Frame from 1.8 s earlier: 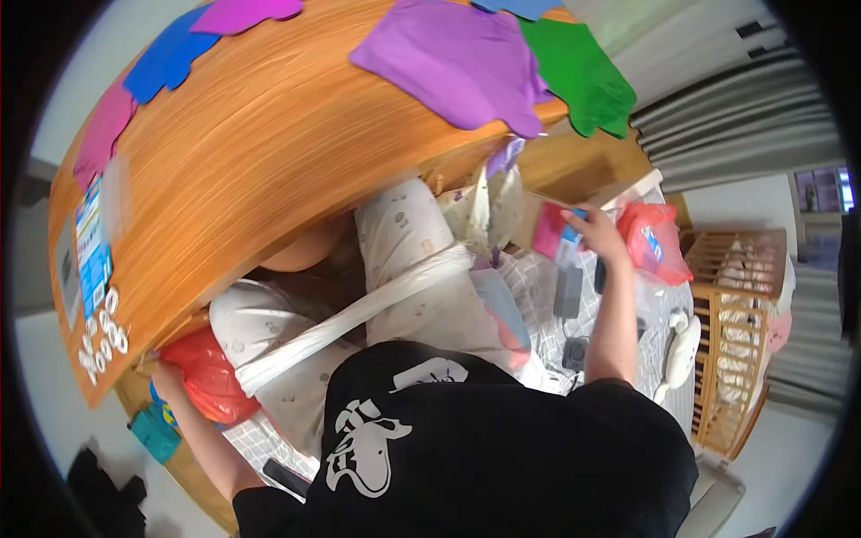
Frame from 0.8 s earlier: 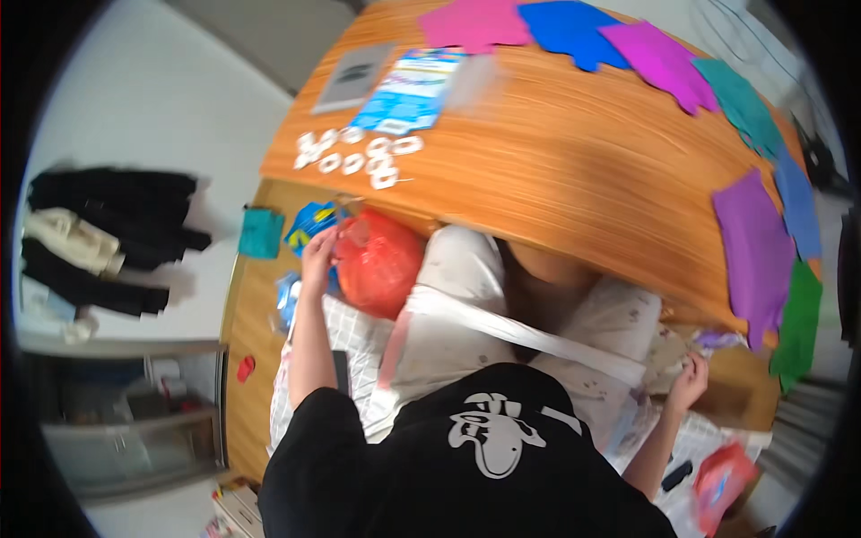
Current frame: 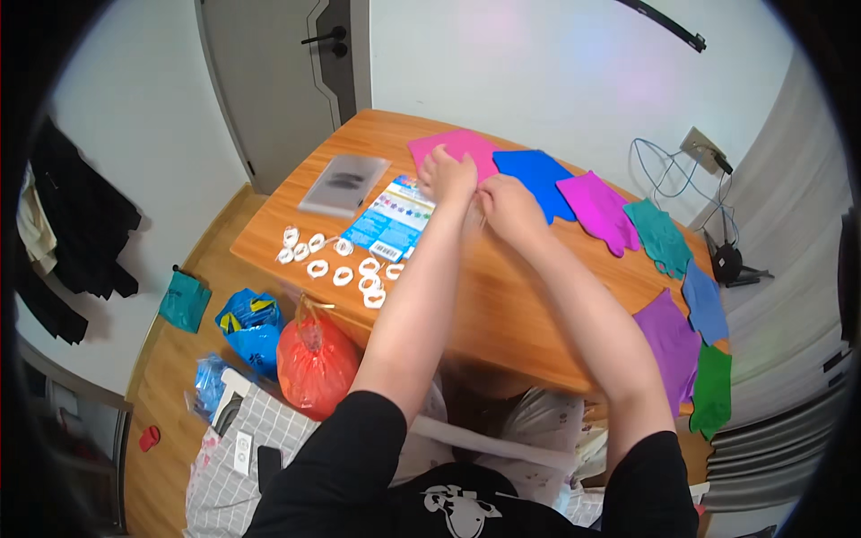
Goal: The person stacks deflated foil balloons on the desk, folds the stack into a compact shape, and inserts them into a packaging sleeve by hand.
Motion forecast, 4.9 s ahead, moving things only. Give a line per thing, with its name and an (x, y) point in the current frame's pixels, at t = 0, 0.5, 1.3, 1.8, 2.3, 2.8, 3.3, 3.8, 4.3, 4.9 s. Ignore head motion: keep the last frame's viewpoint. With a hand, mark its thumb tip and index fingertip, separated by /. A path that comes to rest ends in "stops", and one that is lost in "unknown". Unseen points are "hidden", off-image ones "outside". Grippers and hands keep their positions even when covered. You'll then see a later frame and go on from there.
pink foil balloon: (457, 147) (457, 147) (448, 154) (504, 130) (578, 227) (546, 366) stops
dark blue foil balloon: (538, 178) (538, 178) (538, 178) (538, 178) (538, 178) (538, 178) (538, 178) (526, 167) (542, 149) (559, 282)
left hand: (469, 150)/(443, 145) (428, 162)/(407, 157) (433, 150)/(419, 140) (467, 178)/(452, 178) (463, 174)/(445, 166) (506, 184)/(498, 166) (503, 197)/(494, 175) (508, 201)/(497, 178) (517, 212)/(499, 194) (522, 218)/(501, 194)
right hand: (484, 193)/(482, 191) (425, 179)/(425, 178) (451, 141)/(451, 144) (598, 109)/(595, 103) (595, 299)/(589, 285) (546, 232)/(543, 225) (508, 201)/(504, 203) (508, 198)/(506, 195) (572, 149)/(567, 151) (601, 323)/(602, 324)

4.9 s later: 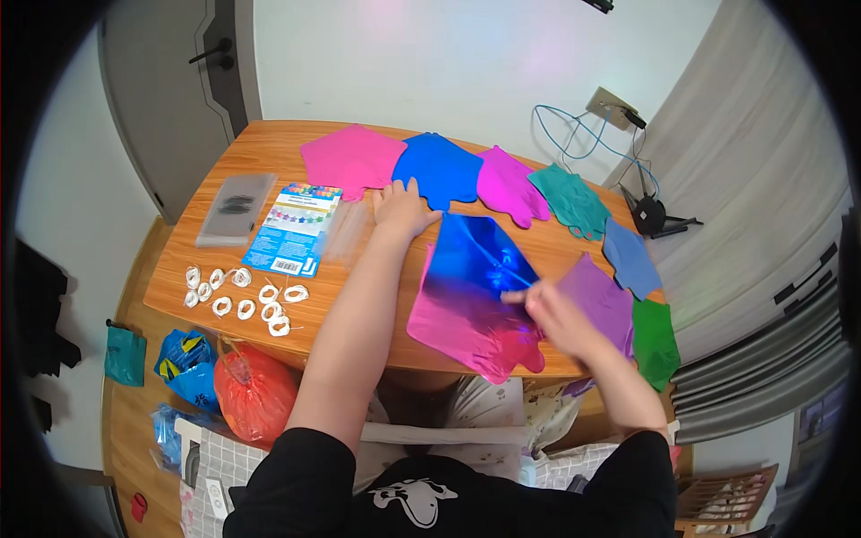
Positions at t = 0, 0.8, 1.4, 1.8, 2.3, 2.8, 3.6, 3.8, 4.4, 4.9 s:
dark blue foil balloon: (478, 269) (492, 298) stops
magenta foil balloon: (511, 184) (511, 184) (515, 183) (505, 186) (583, 174) (494, 311) stops
teal foil balloon: (570, 200) (570, 200) (570, 200) (570, 200) (570, 200) (570, 200) (575, 193) (579, 194) (575, 194) (638, 218)
left hand: (434, 209)/(410, 187) (460, 208)/(449, 180) (500, 214)/(496, 189) (489, 218)/(478, 202) (498, 207)/(488, 195) (474, 165)/(470, 164) (549, 196)/(544, 186) (560, 211)/(560, 197) (548, 217)/(541, 202) (550, 183)/(547, 169)
right hand: (527, 305)/(528, 306) (486, 201)/(489, 197) (508, 192)/(509, 195) (522, 162)/(523, 169) (586, 231)/(593, 233) (534, 286)/(533, 283) (561, 203)/(571, 206) (560, 204)/(574, 210) (623, 179)/(614, 184) (601, 279)/(604, 273)

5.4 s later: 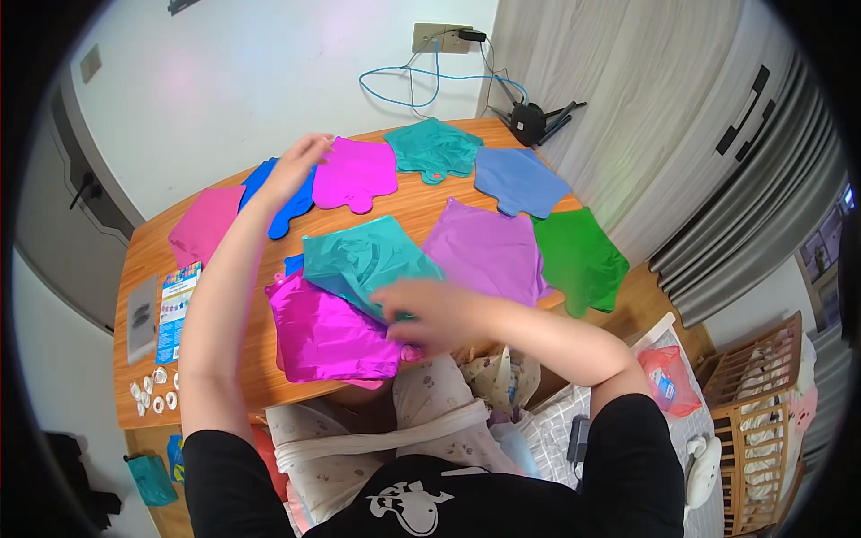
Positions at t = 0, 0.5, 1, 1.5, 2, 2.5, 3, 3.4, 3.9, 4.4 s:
teal foil balloon: (366, 265) (379, 278) (390, 234) stops
light blue foil balloon: (519, 180) (519, 180) (527, 174) (586, 146) (417, 252) (358, 311) (354, 304) stops
purple foil balloon: (487, 250) (487, 250) (487, 250) (487, 250) (487, 250) (487, 250) (487, 250) (488, 233) (486, 228) (538, 121)
left hand: (325, 141)/(333, 138) (323, 300)/(328, 273) (436, 214)/(442, 200) (505, 197)/(497, 190) (386, 135)/(404, 134) (314, 338)/(312, 309) (519, 365)/(533, 340) (523, 354)/(540, 320) (496, 332)/(501, 294) (506, 315)/(494, 300)
right hand: (395, 326)/(398, 318) (486, 189)/(488, 180) (490, 182)/(500, 184) (608, 121)/(605, 128) (422, 328)/(409, 316) (414, 339)/(409, 317) (542, 282)/(534, 271) (531, 201)/(536, 198) (521, 195)/(540, 191) (593, 107)/(599, 113)

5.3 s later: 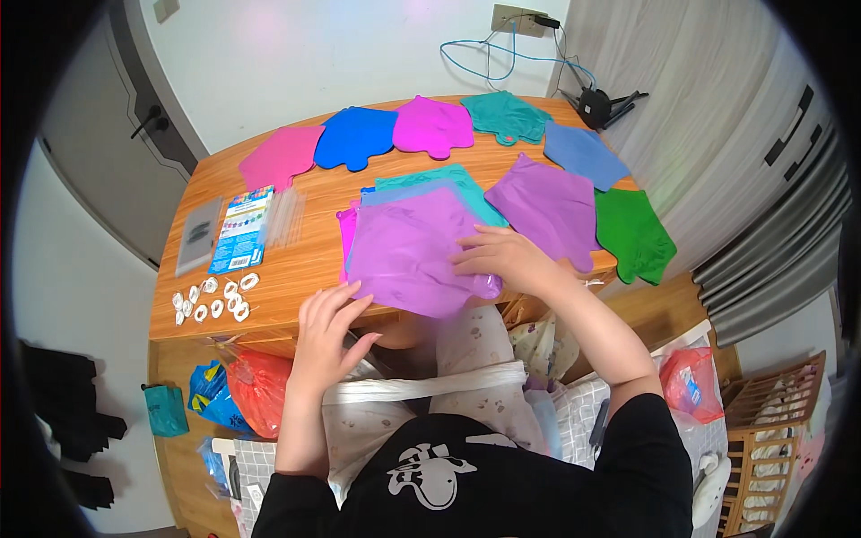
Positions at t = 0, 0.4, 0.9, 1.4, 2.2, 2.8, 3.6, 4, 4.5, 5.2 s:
teal foil balloon: (451, 178) (451, 178) (451, 178) (451, 178) (451, 178) (451, 178) (451, 178) (404, 192) (413, 188) hidden
light blue foil balloon: (397, 194) (397, 194) (397, 194) (397, 194) (397, 194) (397, 194) (397, 194) hidden hidden (414, 328)
purple foil balloon: (414, 252) (414, 248) (412, 248) (412, 248) (412, 248) (412, 248) (412, 248) (408, 332) hidden hidden
green foil balloon: (634, 234) (634, 234) (634, 234) (645, 226) (689, 207) (556, 146) (408, 248) (406, 259) (401, 265) (398, 255)
left hand: (376, 332)/(370, 304) (377, 314)/(381, 295) (363, 289)/(364, 279) (448, 310)/(454, 288) (630, 284)/(621, 259) (518, 371)/(546, 334) (341, 275)/(359, 187) (339, 277)/(356, 188) (339, 276)/(354, 205) (330, 276)/(341, 218)
right hand: (480, 273)/(456, 268) (478, 274)/(462, 260) (609, 248)/(610, 238) (609, 245)/(613, 244) (727, 187)/(727, 190) (518, 224)/(505, 203) (461, 201)/(471, 174) (441, 222)/(445, 193) (468, 305)/(479, 242) (474, 295)/(474, 232)

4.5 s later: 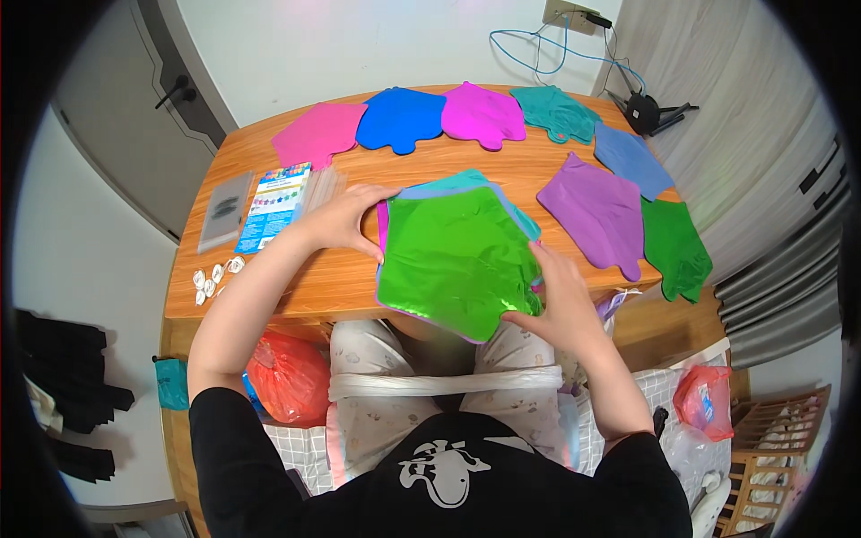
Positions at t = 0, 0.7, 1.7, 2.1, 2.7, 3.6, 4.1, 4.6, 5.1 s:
green foil balloon: (455, 261) (451, 250) (450, 238) (451, 238) (455, 244) stops
left hand: (380, 266)/(401, 191) (371, 265)/(386, 204) (376, 252)/(381, 196) (378, 255)/(385, 209) (372, 249)/(378, 223) (364, 247)/(366, 239) (364, 251)/(365, 240) (362, 250)/(367, 230) (362, 251)/(362, 244)
right hand: (516, 307)/(535, 244) (522, 297)/(528, 232) (528, 259)/(528, 211) (530, 268)/(526, 221) (533, 261)/(528, 216) (534, 256)/(530, 210) (531, 261)/(530, 209) stops

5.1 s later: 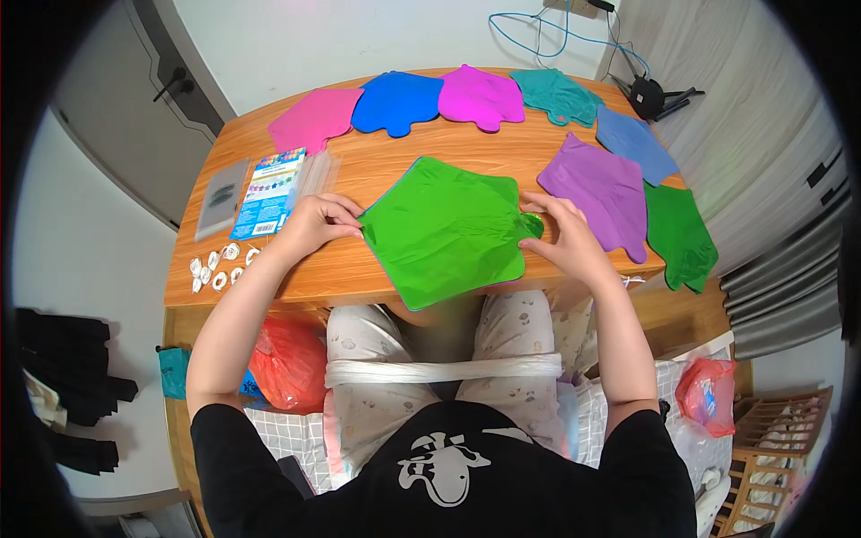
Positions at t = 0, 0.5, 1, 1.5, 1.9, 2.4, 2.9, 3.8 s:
left hand: (356, 234)/(356, 228) (355, 234)/(362, 215) (357, 232)/(363, 215) (353, 231)/(361, 216) (350, 236)/(357, 209) (394, 326)/(409, 278) (348, 247)/(352, 201) (345, 244)/(351, 210)
right hand: (526, 245)/(528, 195) (530, 243)/(528, 193) (528, 243)/(527, 195) (528, 242)/(526, 196) (528, 239)/(526, 195) (539, 252)/(528, 228) (536, 243)/(526, 195) (540, 238)/(527, 197)

